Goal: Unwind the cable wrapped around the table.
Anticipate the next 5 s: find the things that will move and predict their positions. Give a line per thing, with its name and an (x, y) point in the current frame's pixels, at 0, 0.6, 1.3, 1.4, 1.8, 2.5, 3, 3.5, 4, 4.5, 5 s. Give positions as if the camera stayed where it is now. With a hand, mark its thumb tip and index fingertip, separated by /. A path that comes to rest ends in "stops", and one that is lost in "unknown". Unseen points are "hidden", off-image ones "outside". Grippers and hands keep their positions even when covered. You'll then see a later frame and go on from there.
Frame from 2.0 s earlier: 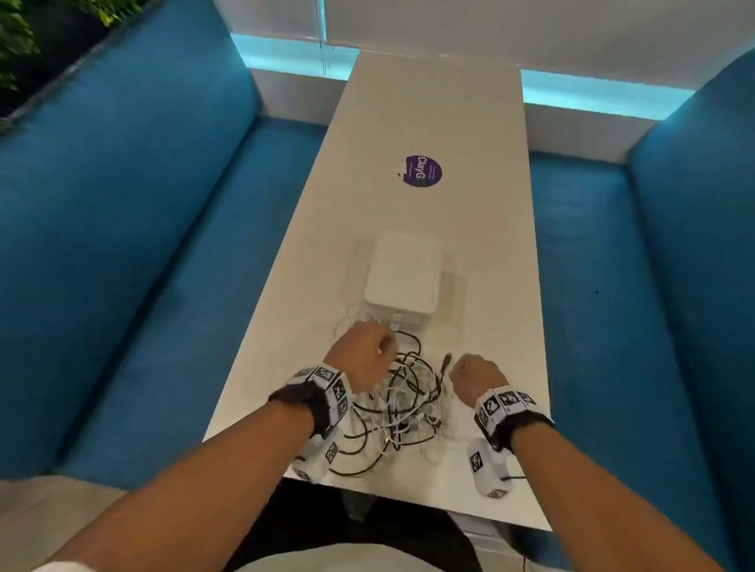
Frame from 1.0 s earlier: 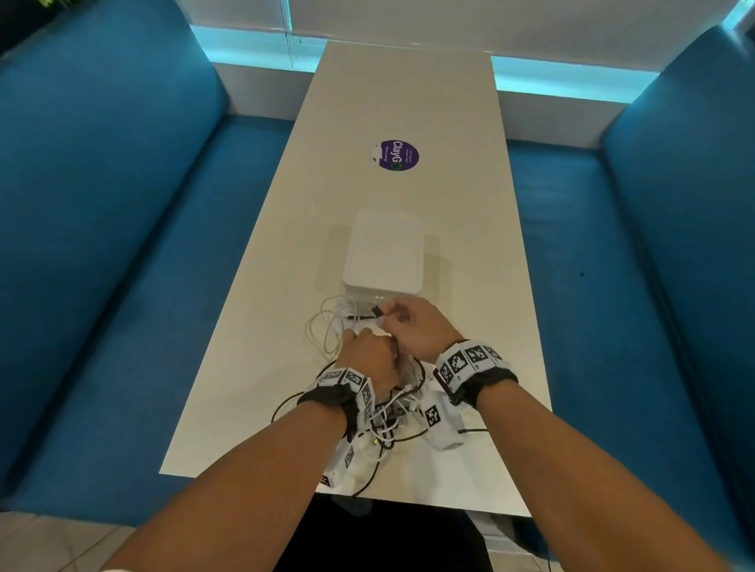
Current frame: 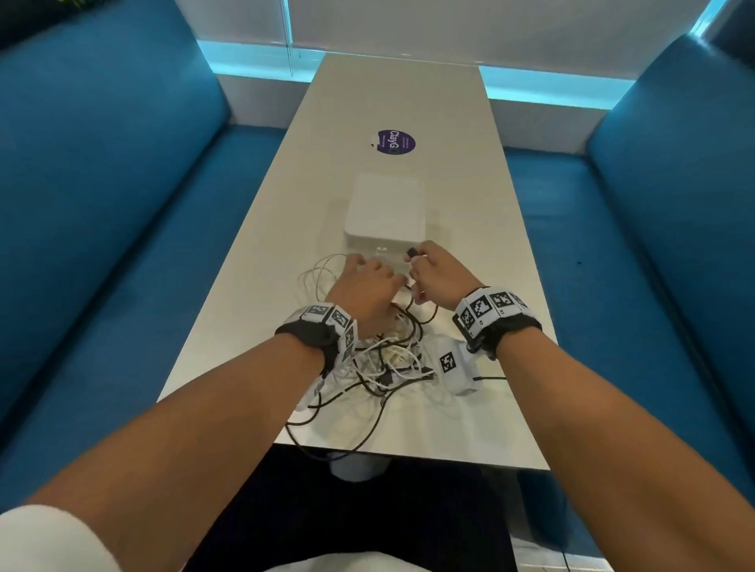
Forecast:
thin black cable: (389, 366) (383, 364) (377, 380) (376, 381) (380, 385) (394, 374) (404, 351) (442, 312) (474, 284) (473, 307) (501, 306)
thick black USB cable: (377, 360) (363, 346) (373, 349) (370, 348) (380, 342) (383, 345) (375, 354) (376, 354) (380, 338) (379, 343) (383, 331)
left hand: (398, 307)/(400, 288) (383, 309)/(367, 308) (386, 300)/(385, 287) (385, 295)/(380, 288) (388, 301)/(388, 301) (387, 306)/(388, 315) (389, 305)/(381, 306) (388, 312)/(390, 298) (386, 295)/(381, 305) (384, 298)/(383, 299) (367, 300)/(376, 302)
right hand: (414, 258)/(405, 262) (419, 287)/(418, 295) (394, 294)/(402, 306) (401, 292)/(404, 301) (420, 278)/(421, 274) (455, 294)/(451, 292) (410, 300)/(411, 309) (399, 299)/(400, 302) (441, 291)/(447, 285) (404, 299)/(410, 311) (432, 296)/(441, 275)

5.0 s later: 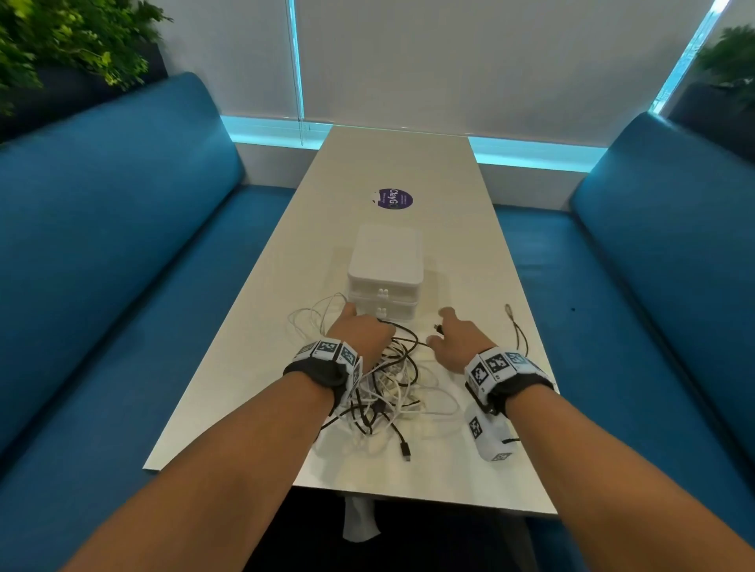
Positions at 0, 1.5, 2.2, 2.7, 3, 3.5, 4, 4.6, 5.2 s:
tangled bundle of mostly white cables: (385, 384) (387, 388) (385, 387) (376, 382) (375, 386) (375, 394) (374, 399) (369, 396) (374, 392)
thin black cable: (495, 340) (492, 337) (488, 343) (488, 338) (482, 336) (493, 337) (477, 340) stops
thick black USB cable: (385, 368) (390, 373) (387, 382) (379, 377) (377, 384) (361, 373) stops
left hand: (370, 338)/(378, 340) (390, 341)/(381, 352) (391, 363)/(378, 338) (372, 357)/(373, 339) (382, 354)/(389, 323) (383, 347)/(381, 356) (388, 349)/(391, 354) (387, 346)/(382, 355) (397, 349)/(385, 358)
right hand: (431, 335)/(440, 315) (421, 332)/(433, 340) (396, 341)/(405, 346) (404, 333)/(424, 349) (400, 336)/(405, 342) (420, 334)/(431, 346) (407, 348)/(406, 348) (417, 346)/(424, 354) (396, 346)/(409, 354)

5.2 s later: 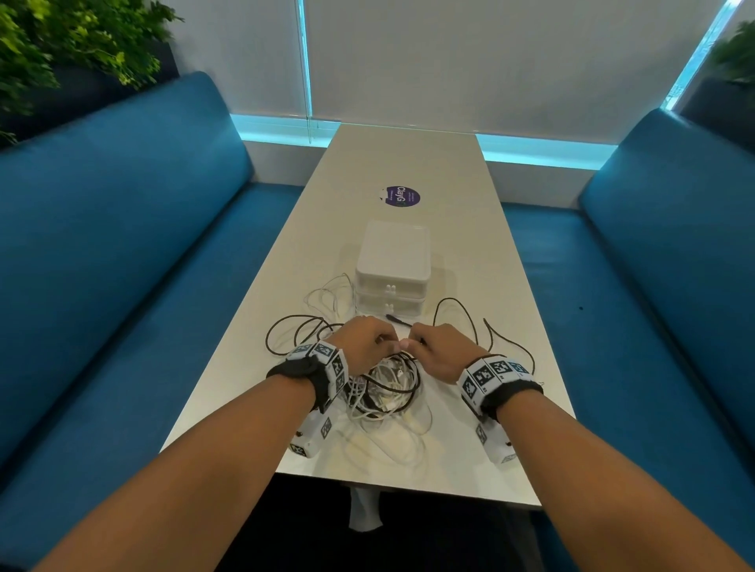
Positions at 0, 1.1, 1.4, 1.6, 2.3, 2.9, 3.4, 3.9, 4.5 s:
tangled bundle of mostly white cables: (381, 387) (380, 387) (378, 388) (377, 384) (376, 382) (384, 385) (364, 384) (374, 389) (367, 391)
thin black cable: (484, 330) (476, 326) (485, 321) (487, 318) (482, 322) (486, 317) (502, 323) (501, 329) (542, 337)
thick black USB cable: (368, 370) (369, 371) (368, 371) (375, 368) (376, 370) (382, 371) (367, 372) (358, 373) (345, 367)
left hand: (404, 345)/(392, 353) (378, 337)/(390, 331) (391, 342)/(381, 351) (390, 350)/(386, 350) (383, 351)/(381, 333) (404, 335)/(403, 327) (376, 347)/(379, 338) (415, 346)/(415, 338) (417, 356)/(397, 365)
right hand: (403, 341)/(416, 350) (401, 340)/(401, 348) (415, 337)/(421, 347) (426, 334)/(430, 343) (408, 327)/(426, 339) (414, 322)/(427, 335) (500, 323)/(504, 331) (433, 343)/(429, 310) (462, 337)/(466, 321)

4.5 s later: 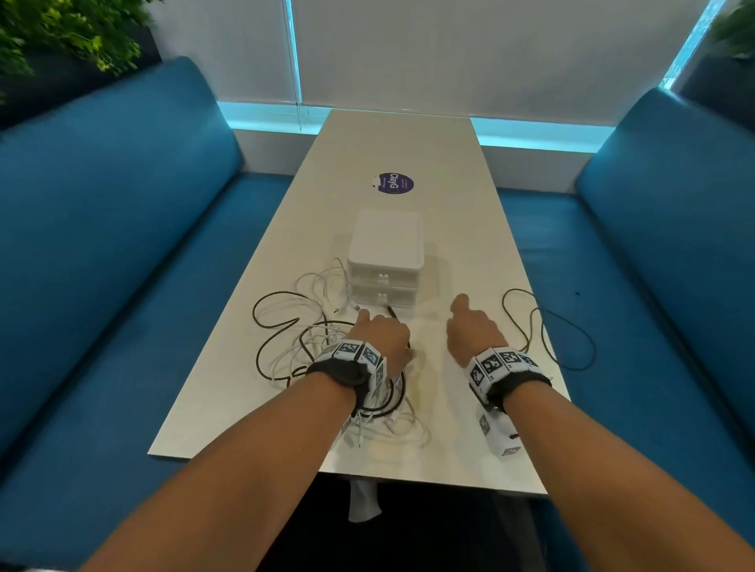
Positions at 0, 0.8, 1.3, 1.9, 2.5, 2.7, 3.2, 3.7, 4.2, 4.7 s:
tangled bundle of mostly white cables: (361, 382) (364, 389) (348, 383) (358, 392) (354, 387) (351, 380) (341, 368) (357, 371) (357, 365) (364, 365)
thin black cable: (538, 323) (523, 328) (534, 326) (520, 320) (523, 323) (535, 320) (538, 319) (530, 320) (543, 319) (536, 314)
thick black USB cable: (337, 359) (347, 368) (345, 363) (345, 369) (344, 366) (345, 360) (333, 351) (328, 343) (338, 339) (343, 334)
left hand: (411, 346)/(390, 355) (396, 346)/(402, 346) (388, 343)/(381, 343) (405, 364)/(403, 369) (400, 351)/(397, 343) (381, 344)/(372, 344) (382, 351)/(387, 352) (398, 338)/(409, 324) (401, 336)/(397, 344) (408, 330)/(405, 333)
right hand: (456, 326)/(461, 309) (412, 313)/(425, 337) (443, 324)/(450, 339) (411, 291)/(401, 302) (409, 327)/(412, 346) (444, 333)/(448, 336) (452, 320)/(456, 321) (422, 321)/(425, 335) (450, 327)/(456, 330) (423, 326)/(429, 343)

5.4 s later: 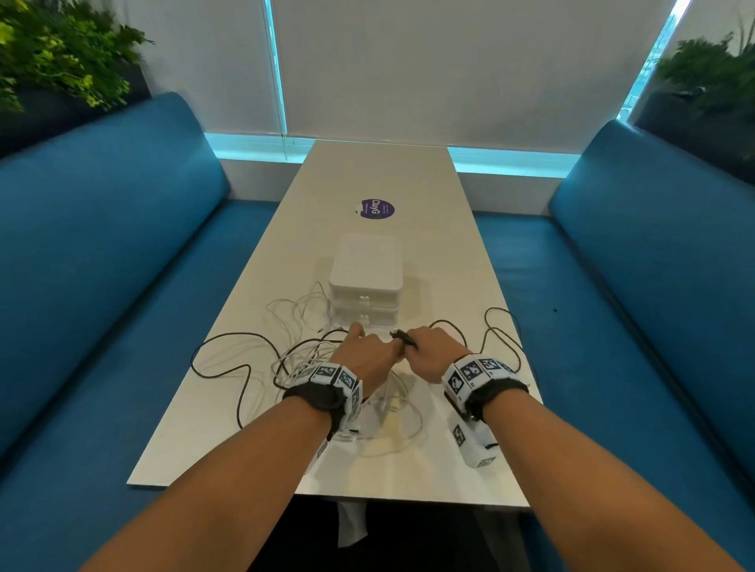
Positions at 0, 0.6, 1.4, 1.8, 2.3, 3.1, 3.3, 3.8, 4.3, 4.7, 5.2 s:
tangled bundle of mostly white cables: (349, 387) (348, 393) (350, 402) (354, 406) (353, 399) (356, 396) (360, 398) (364, 400) (353, 402) (348, 395) (354, 401)
thick black USB cable: (335, 354) (379, 355) (387, 352) (390, 349) (394, 347) (394, 341) (389, 344) (396, 346) (409, 346) (402, 343) (423, 351)
left hand: (377, 352)/(393, 350) (392, 352)/(383, 363) (381, 350)/(372, 354) (388, 349)/(382, 351) (373, 351)/(371, 351) (366, 350)/(372, 353) (366, 352)/(376, 351) (372, 351)/(376, 350) (375, 348)/(361, 351) (342, 345)/(355, 331) (369, 357)/(363, 357)
right hand: (409, 348)/(409, 355) (430, 332)/(437, 335) (434, 340)/(439, 345) (403, 348)/(405, 359) (408, 344)/(412, 349) (419, 333)/(423, 326) (393, 344)/(389, 319) (395, 341)/(396, 352) (423, 339)/(430, 347) (415, 339)/(418, 347) (442, 344)/(446, 352)

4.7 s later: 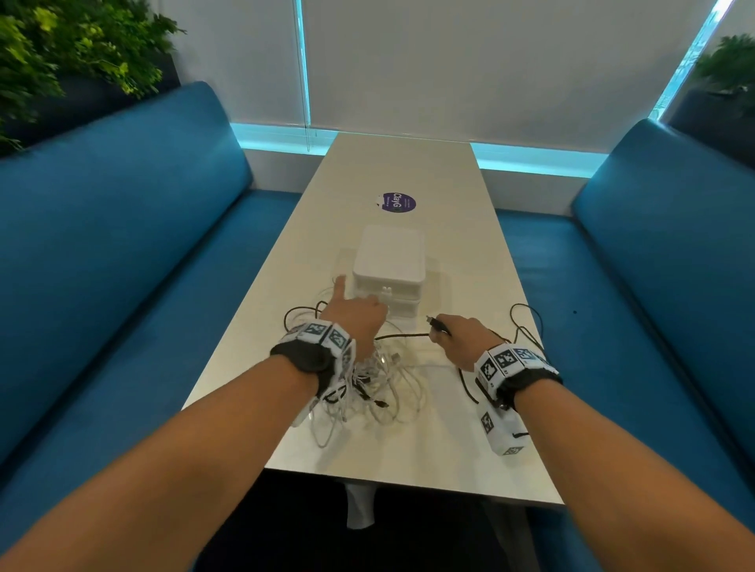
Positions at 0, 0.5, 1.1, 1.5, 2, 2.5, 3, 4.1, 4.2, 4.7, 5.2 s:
tangled bundle of mostly white cables: (368, 382) (372, 389) (385, 392) (382, 389) (385, 370) (400, 388) (375, 386) (366, 386) (366, 384) (370, 372) (368, 356)
thick black USB cable: (422, 335) (443, 344) (423, 343) (424, 340) (439, 334) (440, 343) (445, 337) (424, 344) (426, 342) stops
left hand: (363, 333)/(377, 320) (389, 347)/(383, 346) (397, 344)/(397, 339) (383, 351)/(383, 348) (376, 329)/(379, 328) (416, 342)/(417, 332) (386, 350)/(391, 344) (392, 347)/(403, 336) (392, 345)/(403, 334) (397, 344)/(383, 322) (364, 369)/(382, 333)
right hand: (436, 331)/(439, 339) (462, 338)/(466, 345) (411, 343)/(419, 352) (424, 332)/(431, 341) (450, 325)/(462, 335) (434, 335)/(443, 340) (455, 327)/(470, 336) (418, 337)/(430, 346) (424, 334)/(437, 345) (431, 335)/(443, 342) (438, 337)/(449, 341)

